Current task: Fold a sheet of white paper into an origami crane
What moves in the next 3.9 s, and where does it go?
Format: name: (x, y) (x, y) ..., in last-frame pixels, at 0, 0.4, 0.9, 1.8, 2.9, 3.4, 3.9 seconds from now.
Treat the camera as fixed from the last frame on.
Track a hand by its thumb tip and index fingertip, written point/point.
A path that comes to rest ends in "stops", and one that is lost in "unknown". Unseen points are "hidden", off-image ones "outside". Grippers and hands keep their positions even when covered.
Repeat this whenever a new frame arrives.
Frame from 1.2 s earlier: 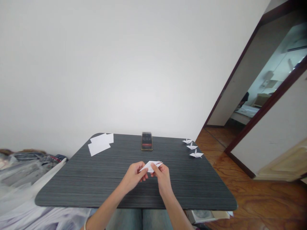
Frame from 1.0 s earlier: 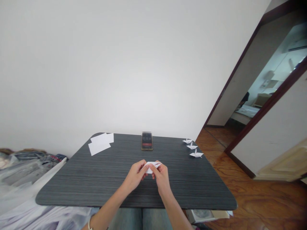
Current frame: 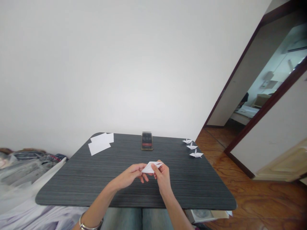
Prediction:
left hand: (148, 171)/(153, 174) (152, 170)/(151, 174) (147, 172)/(150, 178) (142, 162)/(144, 163) (147, 168)/(150, 168) (147, 170)/(149, 172) (144, 167)/(143, 169)
right hand: (152, 164)/(154, 168) (150, 164)/(153, 169) (152, 163)/(155, 167) (154, 163)/(154, 162) (150, 171)/(151, 169) (150, 172)/(150, 174) (152, 168)/(153, 170)

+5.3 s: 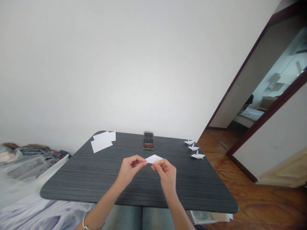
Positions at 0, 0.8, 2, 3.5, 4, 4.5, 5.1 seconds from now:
left hand: (147, 164)/(146, 165) (146, 159)/(143, 159) (145, 160)/(145, 159) (148, 163)/(145, 157) (148, 165)/(146, 156) (144, 168)/(145, 152) (146, 163)/(147, 161)
right hand: (155, 163)/(155, 165) (154, 162)/(155, 165) (154, 160)/(159, 162) (152, 164)/(155, 157) (152, 164)/(155, 158) (152, 164)/(157, 158) (151, 164)/(152, 159)

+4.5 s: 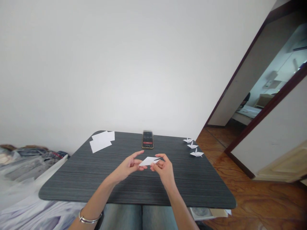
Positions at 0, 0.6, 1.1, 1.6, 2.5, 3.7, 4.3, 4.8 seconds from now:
partly folded white origami paper: (149, 161) (149, 162) (150, 165) stops
left hand: (144, 167)/(145, 151) (145, 162)/(146, 160) (148, 166)/(148, 164) (147, 165)/(147, 164) (148, 168)/(150, 167) (148, 164)/(148, 168) (145, 160)/(147, 167) (144, 162)/(144, 170)
right hand: (151, 163)/(156, 157) (151, 163)/(152, 158) (151, 164)/(151, 164) (151, 165)/(151, 166) (152, 166)/(154, 169) (154, 165)/(153, 166) (151, 165)/(151, 168) (151, 165)/(151, 168)

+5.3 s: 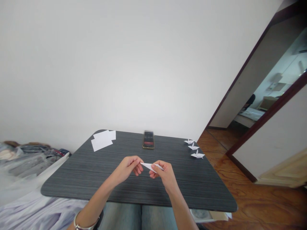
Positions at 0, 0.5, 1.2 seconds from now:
left hand: (142, 159)/(144, 166) (148, 164)/(146, 170) (143, 162)/(143, 162)

